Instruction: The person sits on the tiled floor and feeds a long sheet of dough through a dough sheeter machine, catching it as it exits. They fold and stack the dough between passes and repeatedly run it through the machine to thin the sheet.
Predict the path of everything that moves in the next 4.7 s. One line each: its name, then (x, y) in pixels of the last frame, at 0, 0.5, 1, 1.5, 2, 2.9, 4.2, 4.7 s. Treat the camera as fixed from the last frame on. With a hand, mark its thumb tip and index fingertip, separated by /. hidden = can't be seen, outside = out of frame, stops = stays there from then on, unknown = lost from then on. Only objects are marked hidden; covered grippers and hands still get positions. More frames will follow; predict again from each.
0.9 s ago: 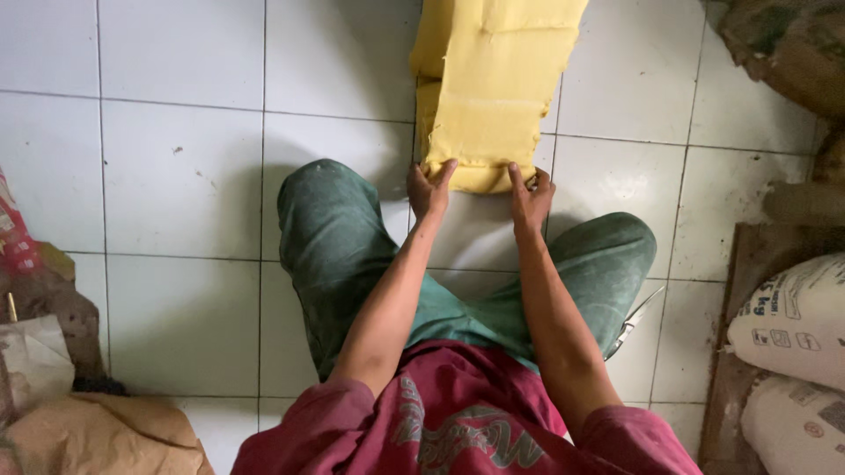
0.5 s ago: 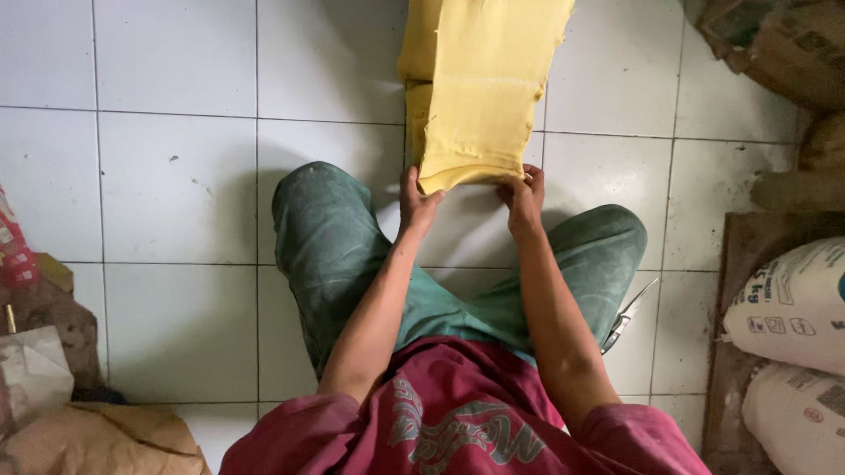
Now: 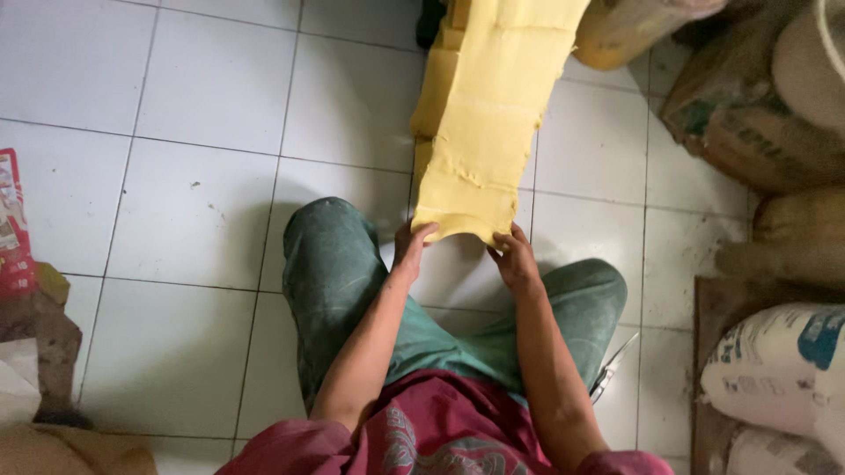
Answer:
long yellow dough sheet: (495, 112) (522, 55) (515, 81) (516, 90) (512, 88) (504, 36) (505, 94) (477, 156)
left hand: (436, 224)/(434, 214) (461, 208)/(458, 196) (449, 191)/(446, 185) (466, 180)/(457, 160) (463, 159)/(457, 154) (491, 85)/(466, 72) (471, 148)/(466, 137) (432, 247)/(417, 246)
right hand: (496, 231)/(501, 213) (541, 202)/(519, 192) (511, 186)/(503, 198) (529, 190)/(523, 179) (543, 174)/(523, 156) (508, 97)/(509, 86) (542, 149)/(534, 149) (500, 263)/(518, 258)

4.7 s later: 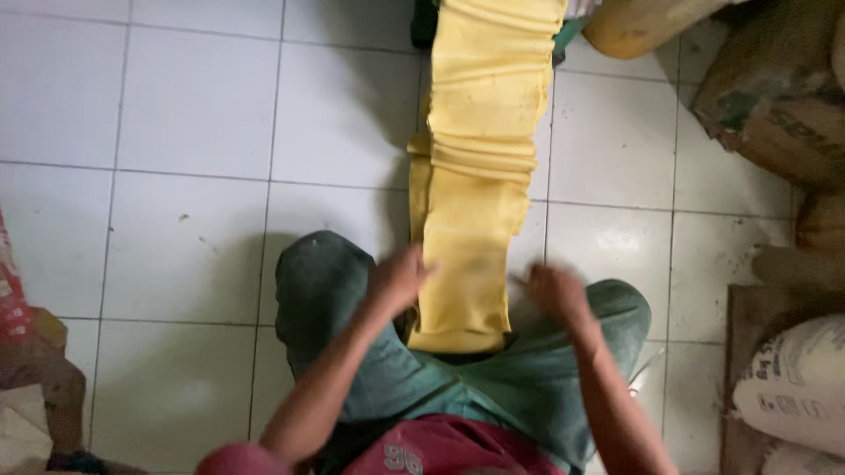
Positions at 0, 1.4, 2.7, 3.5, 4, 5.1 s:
long yellow dough sheet: (482, 165) (479, 157) (469, 181) (474, 204) (478, 212) (452, 206)
left hand: (437, 269)/(421, 265) (443, 319)/(424, 302) (421, 273)/(413, 264) (493, 114)/(475, 105) (511, 142)/(503, 119) (423, 304)/(414, 288)
right hand: (511, 280)/(531, 272) (478, 365)/(470, 338) unknown

